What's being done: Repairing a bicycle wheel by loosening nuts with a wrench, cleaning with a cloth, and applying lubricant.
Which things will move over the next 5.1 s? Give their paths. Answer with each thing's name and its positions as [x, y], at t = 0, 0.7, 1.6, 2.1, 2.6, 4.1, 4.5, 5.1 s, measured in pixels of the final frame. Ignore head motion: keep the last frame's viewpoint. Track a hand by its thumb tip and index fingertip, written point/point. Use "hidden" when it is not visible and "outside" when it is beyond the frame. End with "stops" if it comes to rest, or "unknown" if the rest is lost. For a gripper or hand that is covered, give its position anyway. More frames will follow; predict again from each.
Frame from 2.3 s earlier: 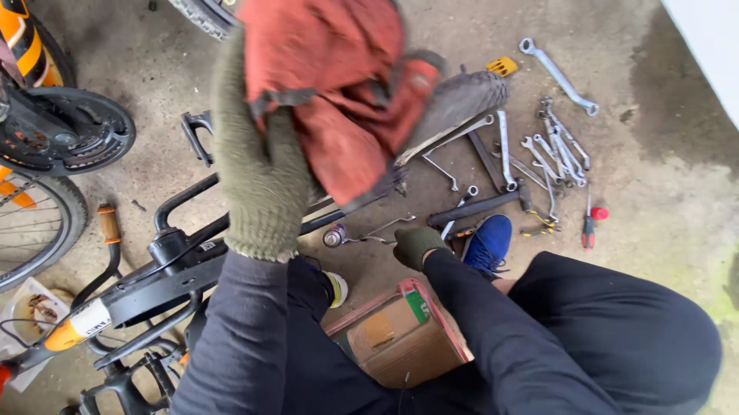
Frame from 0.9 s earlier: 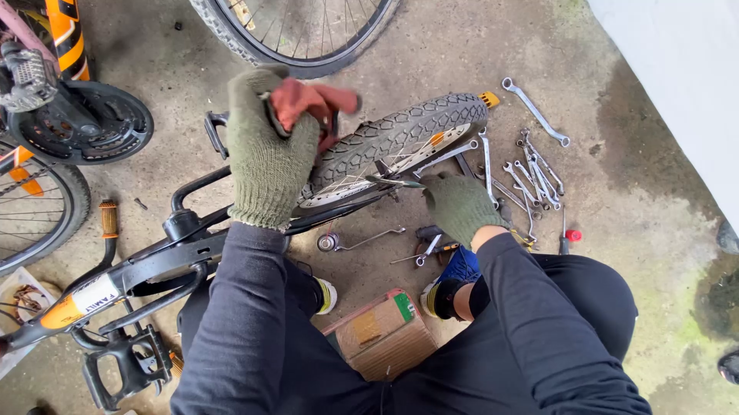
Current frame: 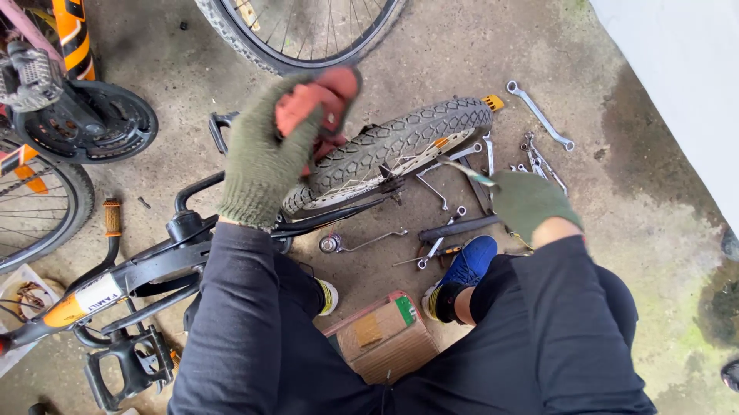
red cloth: [316, 110] [496, 107] [581, 125] [567, 113] [552, 100] [630, 162] [545, 163] [364, 266]
old toothbrush: [471, 174] [575, 64] hidden hidden [652, 77] [715, 129] [621, 100] [399, 211]
green and yellow screwdriver: hidden [328, 147] [328, 147] [332, 145] [359, 124] [523, 186] [515, 181] [503, 174]
left hand: [321, 115]/[310, 81] [486, 121]/[517, 52] [329, 131]/[325, 126] [339, 166]/[341, 157] [355, 140]/[357, 140] [523, 188]/[525, 190] [467, 238]/[469, 219] [399, 343]/[366, 262]
right hand: [482, 188]/[480, 186] [534, 102]/[512, 71] [660, 121]/[651, 111] unknown

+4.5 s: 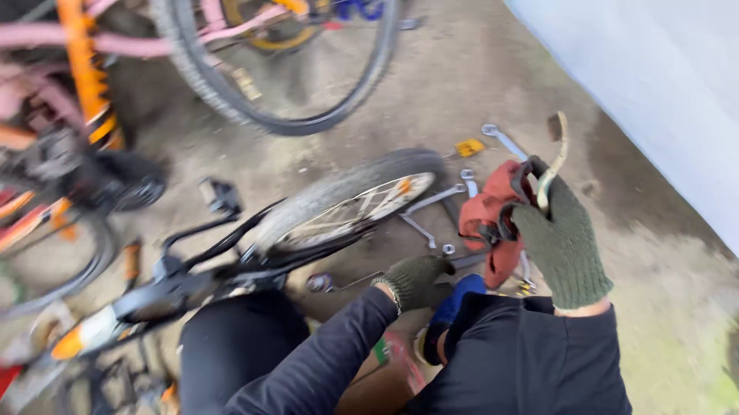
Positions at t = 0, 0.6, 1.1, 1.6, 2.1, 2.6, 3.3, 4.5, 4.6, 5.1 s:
red cloth: [494, 219] [315, 330] [341, 370] [324, 379] [298, 383] outside [161, 344] [218, 319] [223, 316] [223, 309]
old toothbrush: [554, 161] [357, 268] [400, 300] [395, 284] [384, 322] [391, 316] hidden [341, 322] [322, 324] [361, 322]
green and yellow screwdriver: [496, 228] [479, 223] stops
WD-40 spray can: [320, 282] [320, 282] [320, 282] [320, 282] [320, 282] [320, 282] [320, 282] [320, 282] [320, 282] [315, 315]
silver offset ring wrench: [358, 281] [358, 281] [358, 281] [358, 281] [358, 281] [353, 288] [346, 296] [449, 263] stops
left hand: [447, 287]/[450, 267] [344, 404]/[309, 323] [304, 402]/[297, 369] outside/[251, 413] outside outside [128, 325]/[133, 304] [181, 283]/[184, 266] [185, 282]/[189, 265] [193, 276]/[201, 254]
right hand: [511, 207]/[528, 166] [341, 323]/[337, 294] [380, 340]/[380, 320] [370, 327]/[376, 309] [366, 352]/[372, 333] [372, 317]/[369, 335] [379, 288]/[382, 286] [358, 312]/[350, 294] [330, 319]/[315, 297] [327, 315]/[329, 307]

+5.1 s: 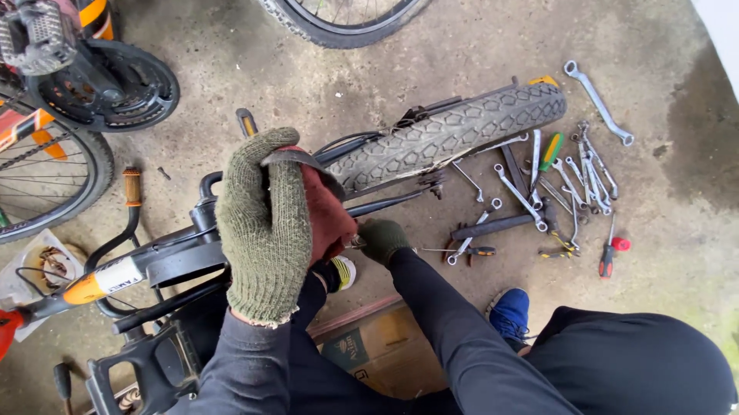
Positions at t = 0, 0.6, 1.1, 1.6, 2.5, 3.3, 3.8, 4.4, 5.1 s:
red cloth: [323, 213] [400, 228] hidden hidden hidden [597, 308] stops
old toothbrush: [410, 252] [500, 254] [529, 294] [642, 200] [555, 195] [641, 180] [619, 185] [598, 180] [598, 180]
WD-40 spray can: [356, 240] [502, 271] [611, 355] [616, 310] [654, 336] [601, 308] [577, 283] [574, 284] [566, 279]
left hand: [281, 163]/[290, 134] [459, 265]/[507, 214] [546, 341]/[552, 267] [546, 282]/[521, 186] [586, 274]/[531, 160] [570, 249]/[495, 156] [543, 228]/[475, 136] [535, 229]/[474, 141] [534, 223]/[477, 143]
right hand: [362, 241]/[364, 234] [502, 282]/[503, 231] [532, 328]/[530, 267] [605, 256]/[599, 231] [536, 267]/[557, 226] [595, 242]/[622, 206] [578, 247]/[606, 214] [563, 245]/[587, 214] [565, 242]/[568, 213]

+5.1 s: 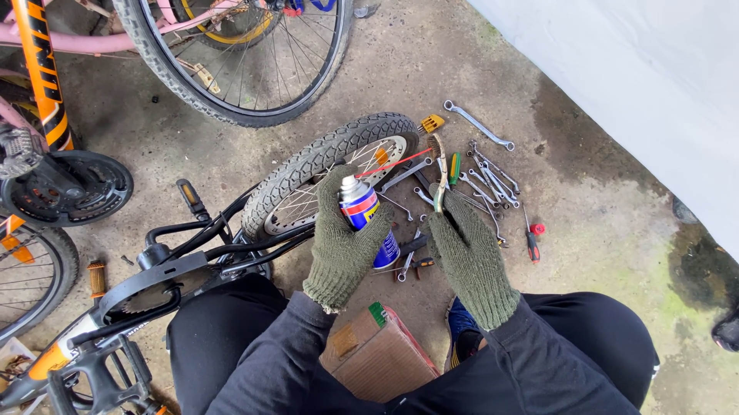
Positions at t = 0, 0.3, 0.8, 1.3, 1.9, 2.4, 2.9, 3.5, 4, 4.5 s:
red cloth: [408, 243] [408, 243] [408, 243] [408, 243] [408, 243] [408, 243] [408, 243] [408, 243] [468, 240] [407, 175]
old toothbrush: [442, 173] [442, 173] [442, 173] [445, 175] [460, 178] [474, 186] [488, 203] [464, 225] [480, 228] [468, 240]
WD-40 spray can: [368, 224] [366, 221] [369, 223] [373, 221] [386, 219] [400, 217] [437, 221] [450, 250] [461, 246] [453, 265]
left hand: [391, 210]/[339, 165] [388, 212]/[336, 167] [395, 212]/[345, 168] [397, 207]/[348, 168] [414, 202]/[363, 163] [418, 208]/[391, 169] [455, 241]/[429, 176] [469, 275]/[451, 210] [428, 253]/[431, 223] [347, 204]/[365, 187]
right hand: [436, 224]/[435, 203] [438, 225]/[440, 200] [438, 224]/[437, 196] [439, 227]/[439, 201] [456, 228]/[455, 204] [469, 234]/[461, 213] [453, 244]/[471, 215] [450, 256]/[455, 246] [448, 248]/[467, 238] [447, 267]/[465, 265]

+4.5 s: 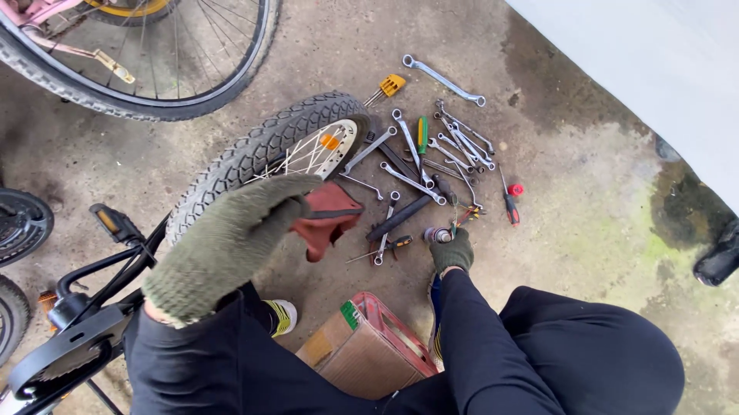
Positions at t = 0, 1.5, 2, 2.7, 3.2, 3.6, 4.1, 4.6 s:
red cloth: [326, 219] [203, 334] [228, 288] [233, 281] [235, 278] [235, 280] [234, 285] [226, 286]
old toothbrush: [453, 207] [338, 182] [303, 187] [275, 198] [299, 180] hidden hidden hidden
white-rimmed bicycle wheel: [271, 167] [286, 170] [297, 169] [301, 165] [300, 166] [297, 169] [292, 174] [289, 174]
left hand: [293, 218]/[313, 193] [229, 216]/[191, 185] [248, 180]/[231, 157] [245, 191]/[231, 174] [241, 195]/[229, 178] [244, 195]/[229, 177] [244, 196]/[234, 179] [240, 199]/[230, 186]
right hand: [433, 239]/[452, 234] [334, 205]/[335, 191] [296, 197]/[285, 196] [275, 200]/[265, 210] [286, 189]/[278, 197] [295, 180]/[291, 188] [300, 165]/[292, 176] [279, 197]/[283, 190]

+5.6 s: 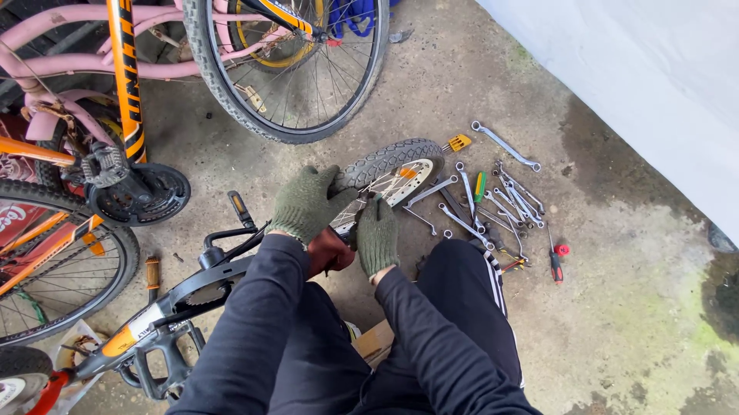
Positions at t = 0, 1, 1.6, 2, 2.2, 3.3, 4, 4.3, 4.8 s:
old toothbrush: hidden hidden [375, 204] [365, 203] [366, 203] [376, 205] [376, 194] [375, 189] hidden
left hand: [354, 193]/[336, 178] [342, 202]/[325, 183] [338, 208]/[321, 190] [331, 212]/[317, 194] [325, 218]/[312, 199] [331, 222]/[307, 207] [368, 190]/[348, 176] [365, 191]/[345, 183] [361, 192]/[345, 179]
right hand: [371, 197]/[365, 200] [397, 187]/[385, 183] [377, 203]/[364, 203] [359, 202]/[351, 207] [389, 186]/[376, 194] [366, 201]/[354, 211] [366, 199]/[355, 206] [381, 184]/[373, 186] [376, 194]/[362, 202]

